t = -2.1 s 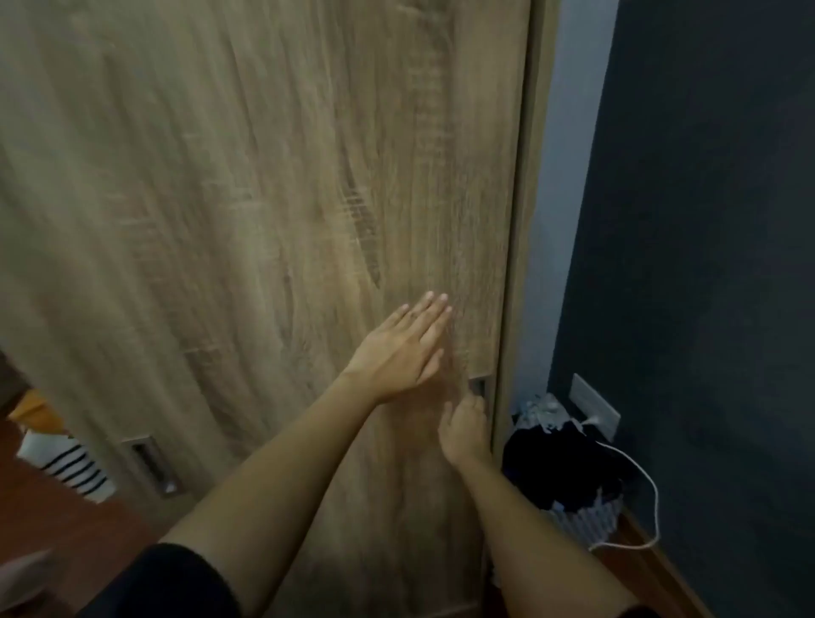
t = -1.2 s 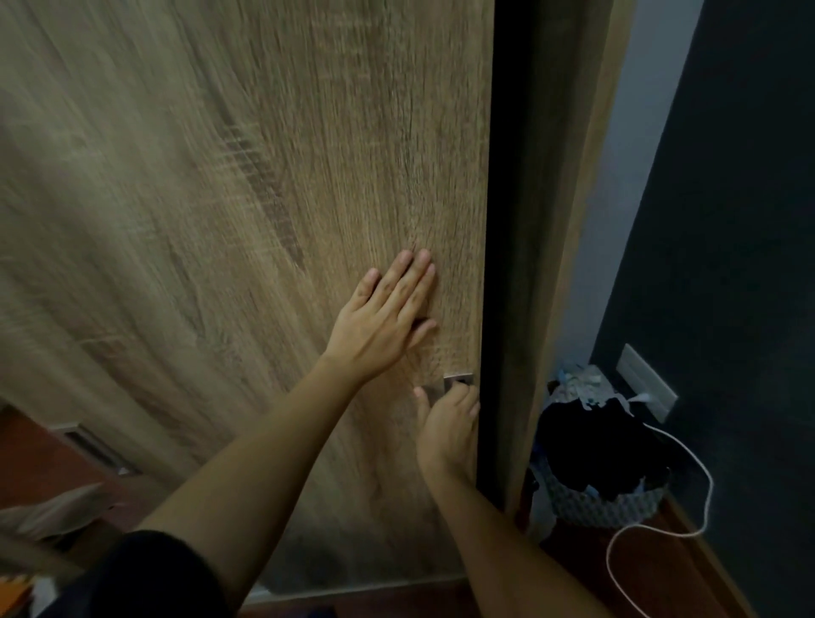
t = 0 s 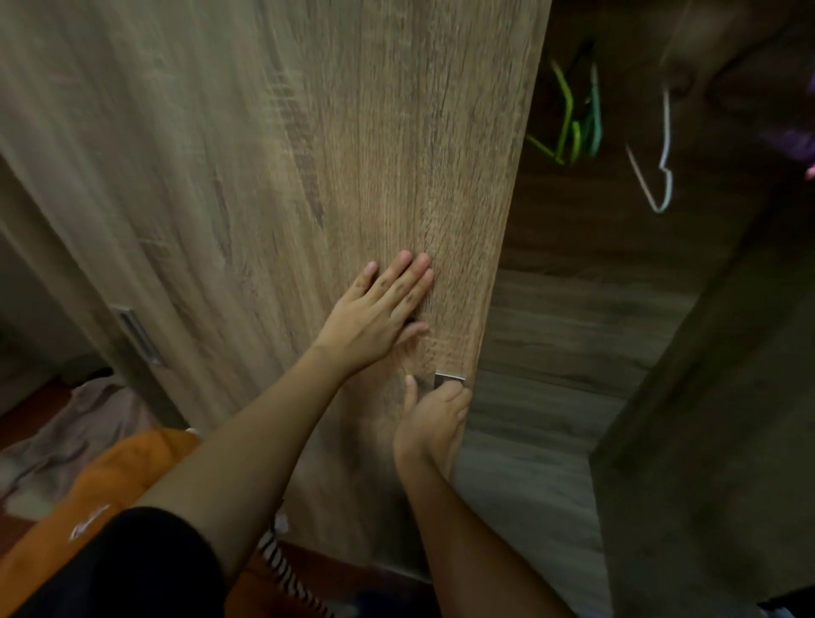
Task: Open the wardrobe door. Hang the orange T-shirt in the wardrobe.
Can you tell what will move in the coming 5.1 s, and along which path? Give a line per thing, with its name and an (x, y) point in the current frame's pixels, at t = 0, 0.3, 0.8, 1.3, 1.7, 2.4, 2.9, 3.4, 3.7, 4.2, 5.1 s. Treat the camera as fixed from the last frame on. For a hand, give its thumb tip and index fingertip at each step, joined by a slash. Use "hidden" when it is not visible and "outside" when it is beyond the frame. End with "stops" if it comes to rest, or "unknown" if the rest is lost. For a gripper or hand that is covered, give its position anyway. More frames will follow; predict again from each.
wooden sliding wardrobe door: (287, 242) (254, 240) (254, 241) (233, 253) stops
orange T-shirt: (96, 503) (96, 503) (96, 503) (96, 503) outside outside outside outside outside outside outside
left hand: (425, 319)/(425, 265) (378, 308)/(373, 256) (359, 306)/(355, 251) (150, 522)/(142, 480) outside outside outside outside outside unknown
right hand: (393, 384)/(427, 392) (351, 375)/(388, 381) (363, 387)/(391, 380) (231, 443)/(233, 432) (51, 482)/(98, 439) (29, 482)/(22, 457) outside outside/(35, 463) (69, 433)/(59, 437) (540, 311)/(530, 375) outside/(778, 144)

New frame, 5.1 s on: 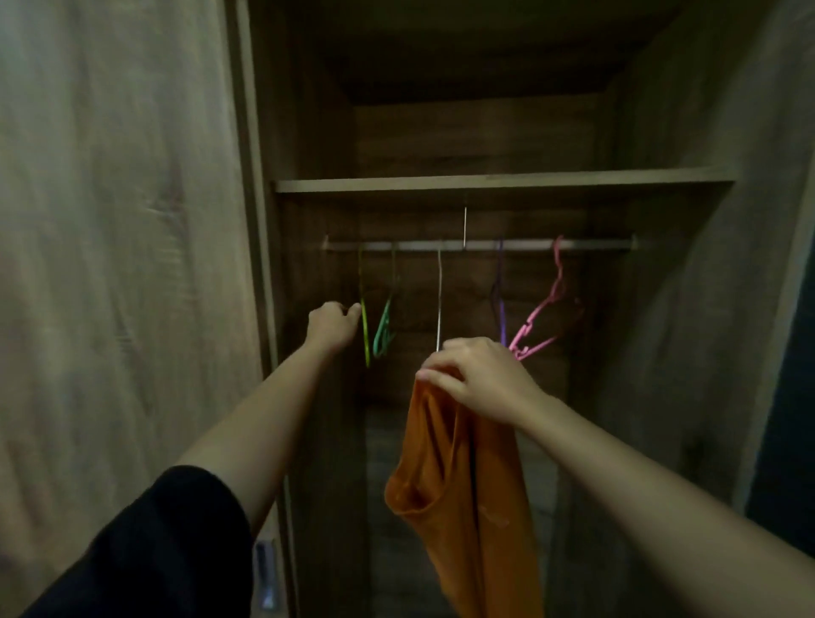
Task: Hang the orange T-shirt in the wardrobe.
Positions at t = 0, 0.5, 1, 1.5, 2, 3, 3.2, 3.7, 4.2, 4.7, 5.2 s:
orange T-shirt: (471, 497) (457, 456) (455, 542) (452, 617) outside (535, 603) (532, 596) outside outside outside (415, 616)
yellow-green plastic hanger: (364, 325) (359, 316) (333, 337) (277, 430) (333, 486) (444, 396) (489, 403) (477, 401) (420, 399) (434, 383) (399, 372)
left hand: (358, 303)/(350, 319) (356, 298)/(360, 309) (318, 342)/(319, 344) (195, 463)/(206, 466) (245, 508)/(256, 518) (397, 538)/(393, 540) (348, 522)/(353, 514) (398, 428)/(393, 386) (355, 421)/(362, 396) (339, 402)/(345, 375) (309, 397)/(315, 384)
right hand: (417, 369)/(413, 367) (450, 390)/(444, 391) (442, 430)/(433, 427) (473, 422)/(428, 403) (437, 436)/(376, 390) (449, 353)/(466, 334) (490, 385)/(501, 359) (473, 380)/(484, 370) (483, 410)/(498, 384) (491, 384)/(487, 386) (553, 420)/(548, 413)

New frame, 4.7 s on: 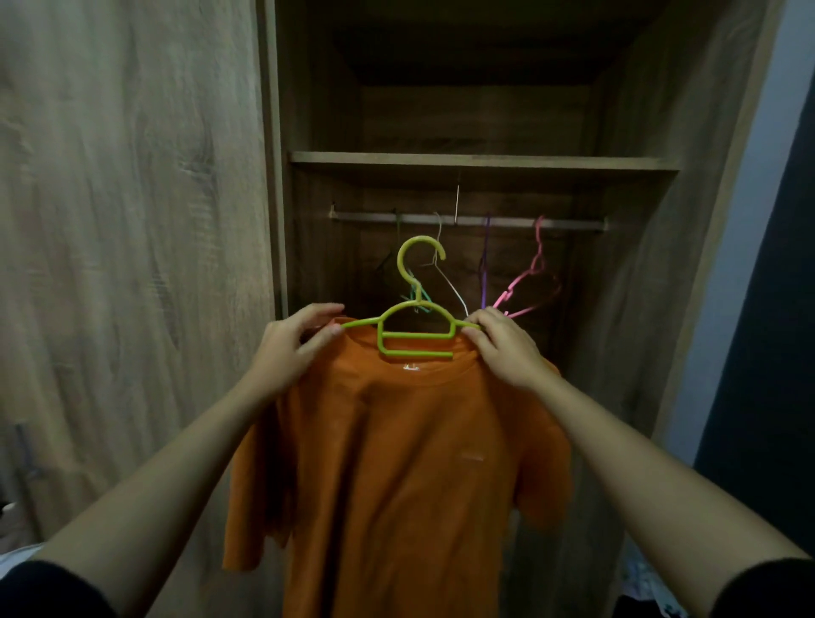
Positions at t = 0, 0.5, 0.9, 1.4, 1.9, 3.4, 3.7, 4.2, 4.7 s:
orange T-shirt: (401, 471) (386, 463) (406, 476) (413, 470) (407, 456) (392, 366) (386, 359) stops
yellow-green plastic hanger: (416, 325) (389, 315) (422, 324) (436, 317) (416, 330) (368, 240) (368, 240) (376, 251) (370, 250)
green plastic hanger: (414, 291) (414, 291) (414, 291) (414, 291) (414, 291) (408, 268) (411, 265) (416, 259) (420, 260)
left hand: (339, 333)/(345, 313) (315, 329)/(320, 319) (345, 335)/(351, 324) (332, 385)/(323, 366) (308, 346)/(324, 342) (385, 254)/(386, 261) (382, 256)/(384, 263) (384, 257)/(383, 260) (377, 260)/(374, 269)
right hand: (463, 328)/(460, 331) (508, 354)/(510, 357) (479, 336)/(475, 339) (490, 317)/(479, 320) (459, 320)/(451, 327) (415, 278)/(419, 275) (417, 278)/(419, 265) stops

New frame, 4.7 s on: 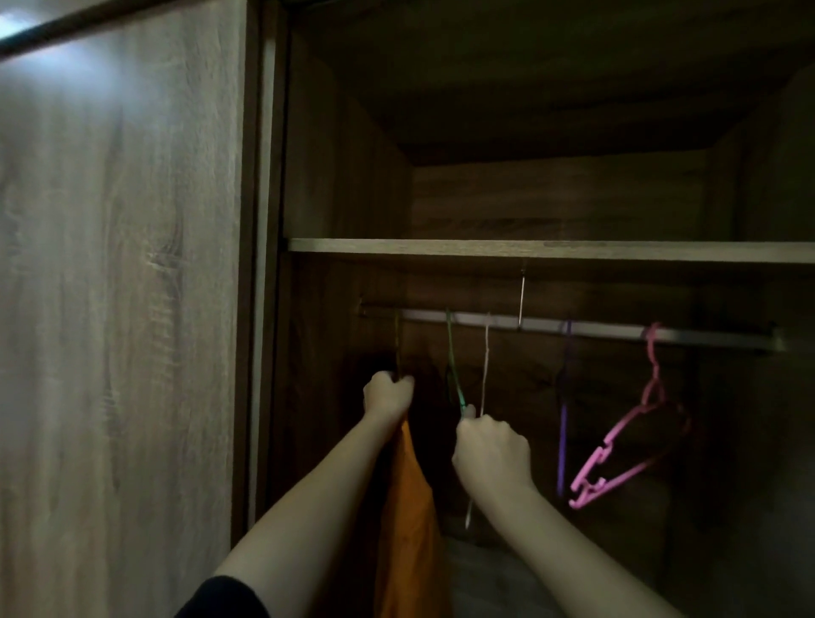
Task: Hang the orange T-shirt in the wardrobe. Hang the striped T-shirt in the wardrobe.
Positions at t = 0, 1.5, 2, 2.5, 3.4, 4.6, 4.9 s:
orange T-shirt: (410, 535) hidden hidden hidden hidden outside outside
green plastic hanger: (460, 395) hidden hidden hidden hidden (441, 436) (441, 436)
left hand: (406, 376)/(403, 386) outside outside outside outside unknown
right hand: (462, 421)/(465, 388) outside outside outside outside outside outside

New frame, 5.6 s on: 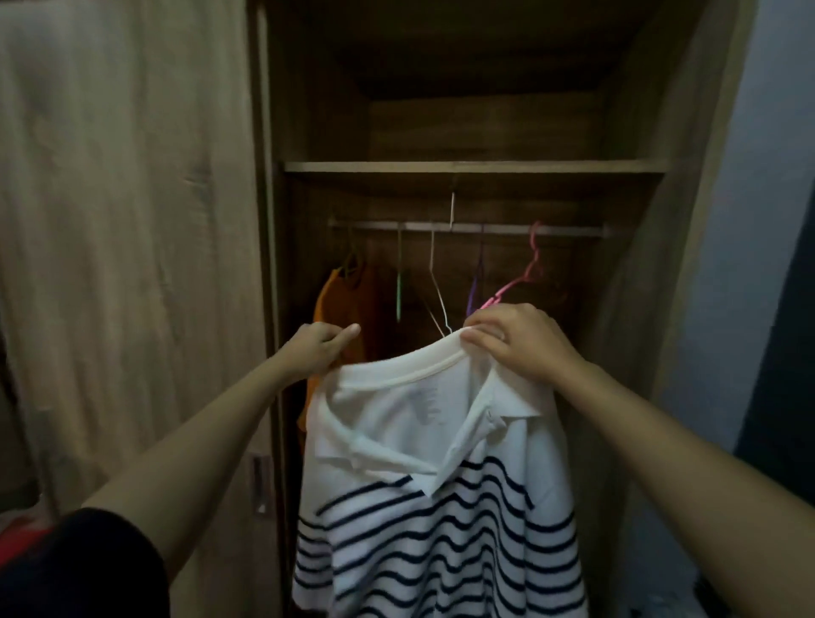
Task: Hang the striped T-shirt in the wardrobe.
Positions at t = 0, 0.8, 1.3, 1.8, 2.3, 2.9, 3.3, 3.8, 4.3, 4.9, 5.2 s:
white and navy striped T-shirt: (439, 497) (492, 437) (450, 492) (427, 546) (421, 562) (473, 613) (442, 615) (414, 595) (391, 588) (410, 575) (409, 567)
green plastic hanger: (399, 287) (399, 271) (361, 306) (275, 428) (358, 477) (400, 440) (440, 488) (414, 446) (381, 427) (407, 419) (395, 413)
left hand: (358, 326)/(338, 360) (400, 257)/(399, 260) (343, 332)/(341, 328) (231, 425)/(240, 424) (326, 475)/(335, 469) (345, 598)/(360, 571) (302, 497)/(307, 486) (347, 468)/(330, 441) (314, 443)/(312, 444) (321, 457)/(311, 455) (311, 459)/(331, 435)
right hand: (462, 328)/(460, 326) (455, 338)/(461, 338) (439, 373)/(430, 377) (451, 441)/(428, 406) (393, 452)/(378, 434) (433, 404)/(450, 424) (457, 457)/(486, 476) (443, 425)/(460, 450) (510, 451)/(502, 456) (478, 423)/(479, 423) (465, 409)/(461, 410)

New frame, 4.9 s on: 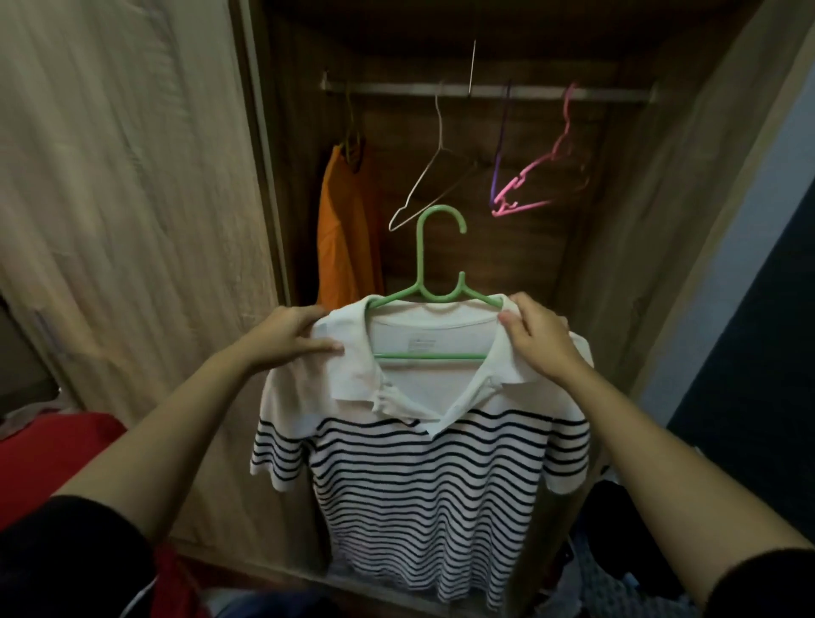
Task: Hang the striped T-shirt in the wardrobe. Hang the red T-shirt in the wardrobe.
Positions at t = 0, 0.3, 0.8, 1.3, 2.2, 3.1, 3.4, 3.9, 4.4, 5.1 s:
white and navy striped T-shirt: (427, 446) (427, 440) (338, 391) (357, 331) (410, 292) (388, 278) stops
green plastic hanger: (430, 306) (419, 300) (334, 267) (366, 212) (392, 132) hidden hidden hidden hidden hidden
red T-shirt: (57, 465) (57, 465) (57, 465) (57, 465) (57, 465) (57, 465) (57, 465) outside outside outside
white wire hanger: (430, 178) (430, 178) (430, 178) (443, 165) (445, 154) (473, 173) hidden hidden hidden hidden
left hand: (344, 343)/(330, 343) (336, 346)/(350, 323) (305, 303)/(288, 311) (352, 246)/(338, 251) (408, 165)/(399, 166) (288, 268)/(277, 258) (51, 448)/(29, 436) outside outside outside
right hand: (504, 309)/(502, 310) (492, 295)/(486, 297) (389, 201)/(426, 189) (436, 208)/(446, 209) (452, 205)/(460, 192) (344, 318)/(354, 296) (129, 443)/(136, 380) outside outside outside

